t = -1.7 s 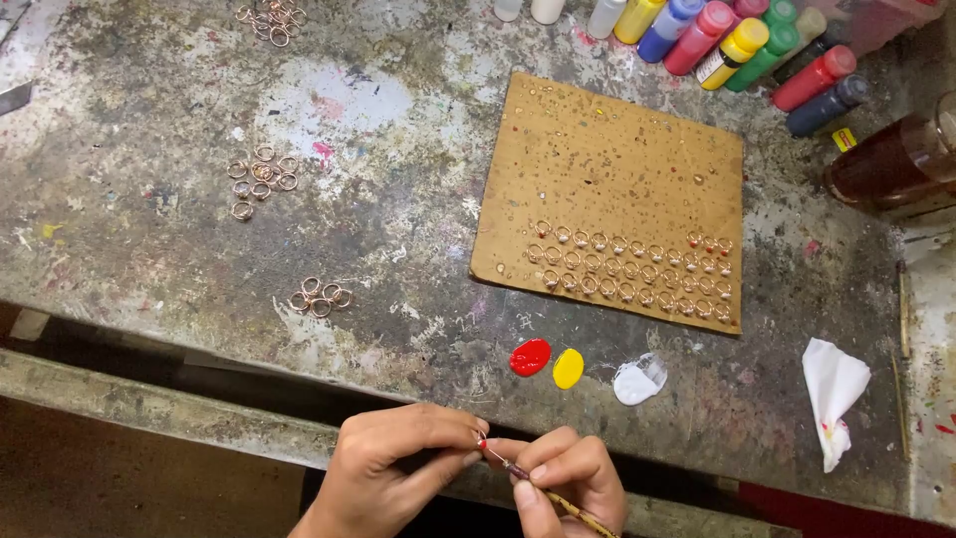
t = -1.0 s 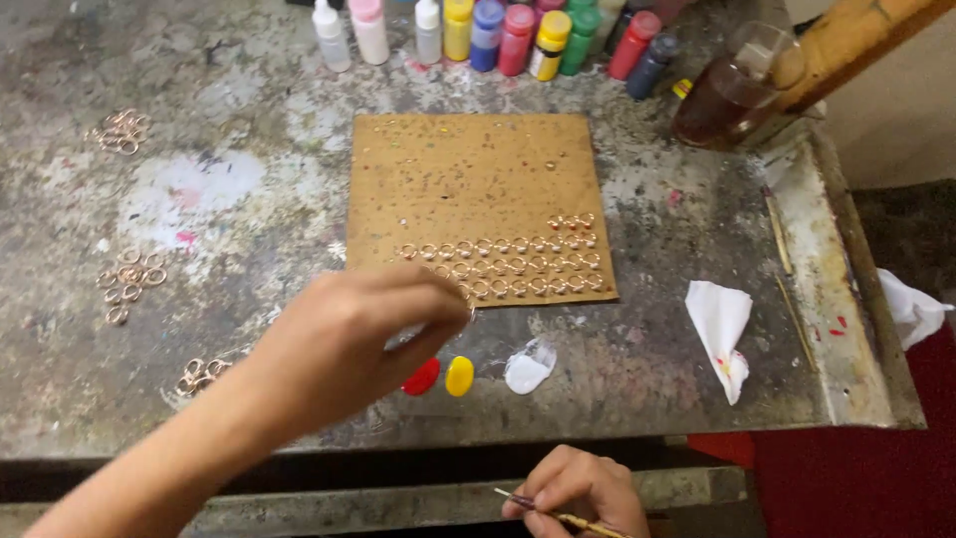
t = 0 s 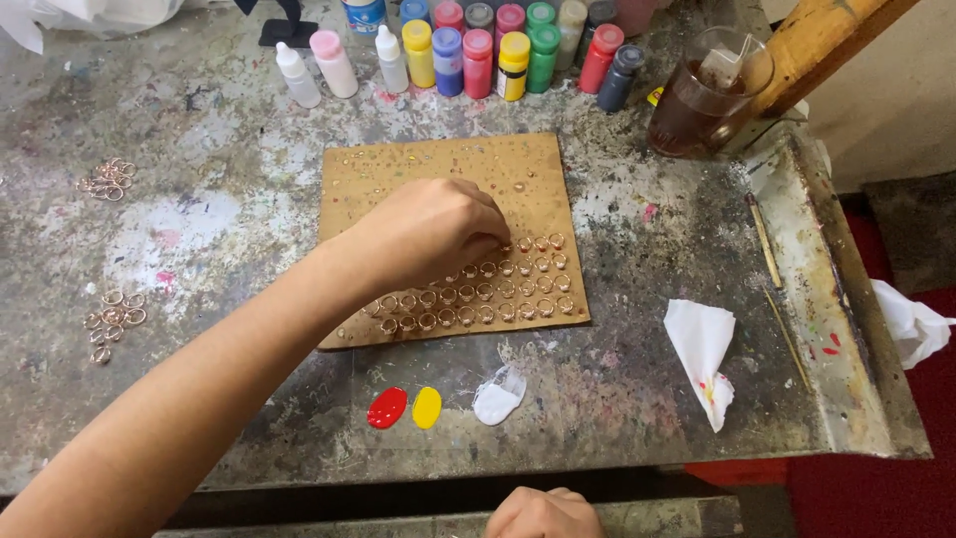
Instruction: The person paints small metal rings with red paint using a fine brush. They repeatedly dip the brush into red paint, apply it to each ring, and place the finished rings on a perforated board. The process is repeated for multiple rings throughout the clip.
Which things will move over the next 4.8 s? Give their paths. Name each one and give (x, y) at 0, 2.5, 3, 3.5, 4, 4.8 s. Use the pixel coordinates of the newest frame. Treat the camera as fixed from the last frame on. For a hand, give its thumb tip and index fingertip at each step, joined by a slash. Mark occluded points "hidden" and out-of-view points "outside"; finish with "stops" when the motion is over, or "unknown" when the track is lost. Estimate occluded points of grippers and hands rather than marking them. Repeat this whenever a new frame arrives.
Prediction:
fine paintbrush with yellow patterned handle: hidden hidden hidden hidden (586, 471) (412, 483)
small rose-gold metal ring: (271, 409) (271, 409) (271, 409) (271, 413) (285, 455) (309, 527)
small rose-gold metal ring: hidden (210, 425) hidden hidden hidden (256, 427)
small rose-gold metal ring: hidden (186, 398) hidden hidden hidden (206, 419)
left hand: (496, 245)/(501, 242) (189, 449)/(185, 407) (202, 433)/(216, 396) (270, 432)/(257, 401) (238, 443)/(233, 442) outside/(298, 537)

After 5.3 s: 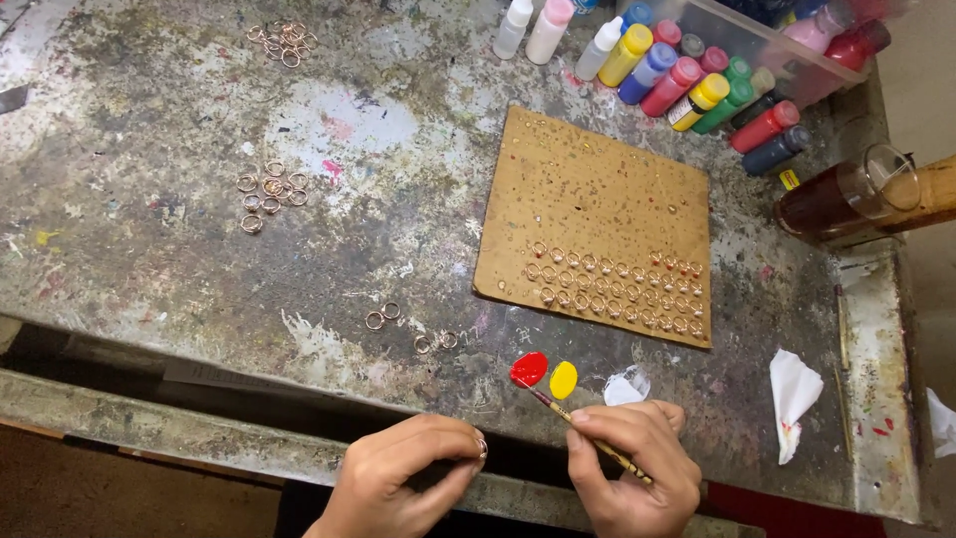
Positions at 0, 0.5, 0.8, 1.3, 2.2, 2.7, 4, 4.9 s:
fine paintbrush with yellow patterned handle: (589, 433) (670, 455) (622, 506) (591, 508) (585, 506) (574, 503) stops
small rose-gold metal ring: (481, 447) (485, 452) (508, 450) (510, 448) (505, 448) stops
left hand: (478, 461)/(478, 455) (488, 468)/(485, 462) (510, 465)/(507, 461) (507, 460)/(510, 454) (506, 461)/(505, 453) (498, 452)/(503, 451) stops
right hand: (570, 419)/(573, 423) (667, 465)/(675, 453) (629, 520)/(617, 493) (554, 489)/(569, 490) (546, 488)/(563, 488) (532, 481)/(555, 485) stops

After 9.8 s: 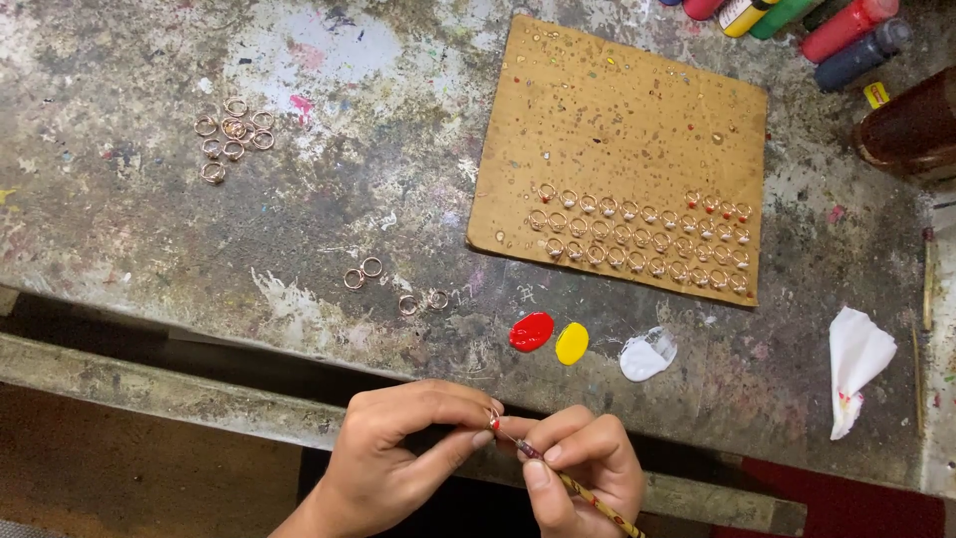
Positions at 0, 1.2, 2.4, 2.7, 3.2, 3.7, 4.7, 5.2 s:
fine paintbrush with yellow patterned handle: (572, 484) (574, 483) (571, 483) (568, 486) (708, 526) (719, 523) stops
small rose-gold metal ring: (493, 420) (493, 419) (493, 419) (492, 419) (561, 396) (698, 194) (685, 195) hidden
left hand: (488, 430)/(494, 428) (488, 429)/(493, 427) (487, 430)/(493, 426) (487, 429)/(493, 426) (556, 408)/(567, 399) (704, 197)/(697, 197) (714, 186)/(713, 181) (710, 190)/(709, 187)
right hand: (533, 461)/(553, 462) (537, 461)/(555, 463) (533, 461)/(555, 463) (531, 466)/(554, 467) (664, 503)/(690, 504) (667, 501)/(693, 505) (672, 500)/(695, 508) (676, 503)/(696, 509)

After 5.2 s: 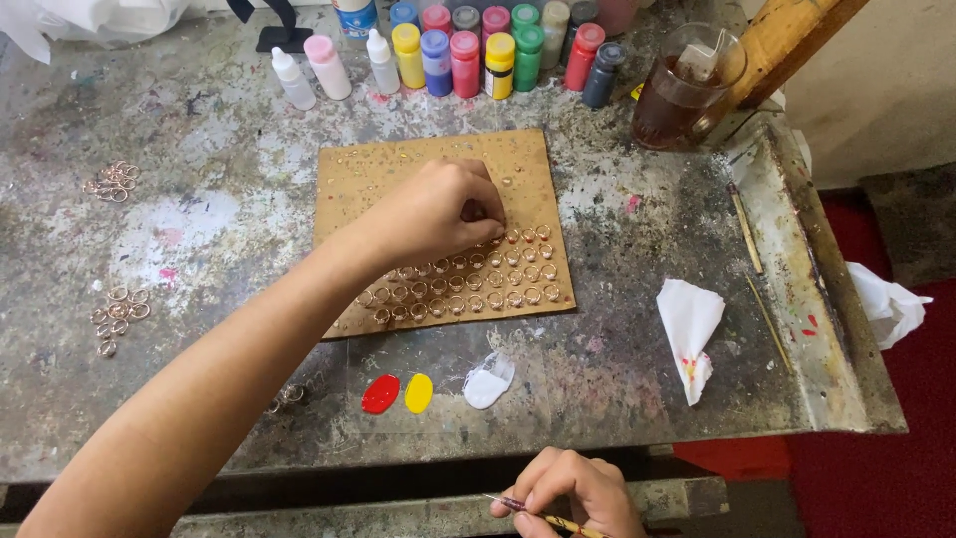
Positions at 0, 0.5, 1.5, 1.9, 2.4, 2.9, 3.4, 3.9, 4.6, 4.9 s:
fine paintbrush with yellow patterned handle: (554, 520) (551, 517) (550, 506) (546, 485) (550, 473) (421, 453) (424, 449) (420, 450) (483, 459) (450, 512)
small rose-gold metal ring: (293, 393) (293, 393) hidden hidden (254, 413) (283, 466) (311, 518) (343, 488) (360, 485) (373, 478)
left hand: (495, 230)/(497, 227) (512, 226)/(512, 225) (366, 349)/(341, 352) (271, 416)/(265, 405) (224, 438)/(210, 437) (236, 521)/(243, 496) (291, 529)/(279, 536) (313, 505)/(308, 503) (329, 504)/(325, 501) (347, 497)/(342, 490)
right hand: (511, 513)/(529, 514) (508, 512)/(526, 513) (507, 501)/(522, 499) (521, 494)/(533, 474) (528, 477)/(528, 460) (409, 441)/(404, 445) (412, 440)/(403, 445) (408, 439)/(403, 443) (473, 460)/(479, 448) (445, 514)/(426, 493)

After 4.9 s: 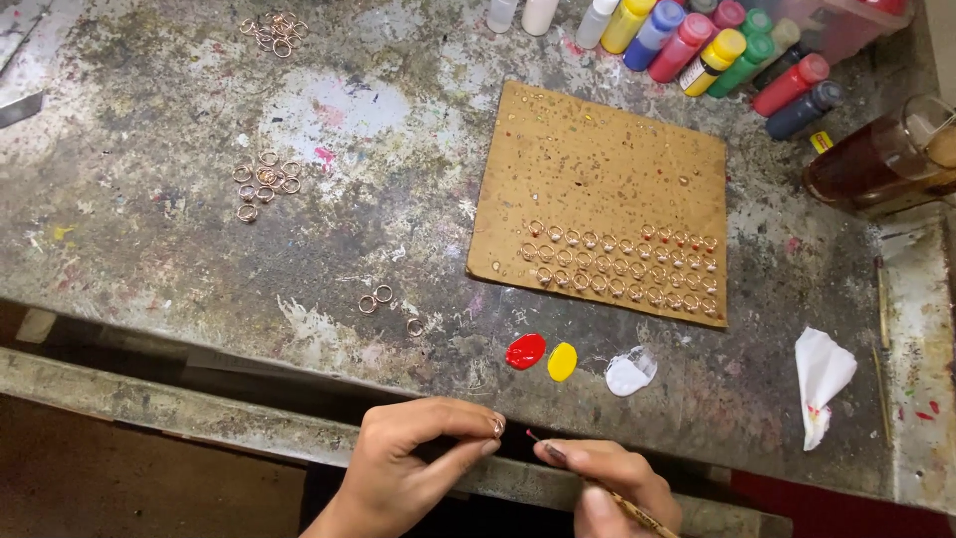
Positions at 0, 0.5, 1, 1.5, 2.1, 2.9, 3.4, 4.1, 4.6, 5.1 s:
fine paintbrush with yellow patterned handle: (603, 487) (574, 484) stops
right hand: (596, 487)/(576, 462) (531, 465)/(554, 465) stops

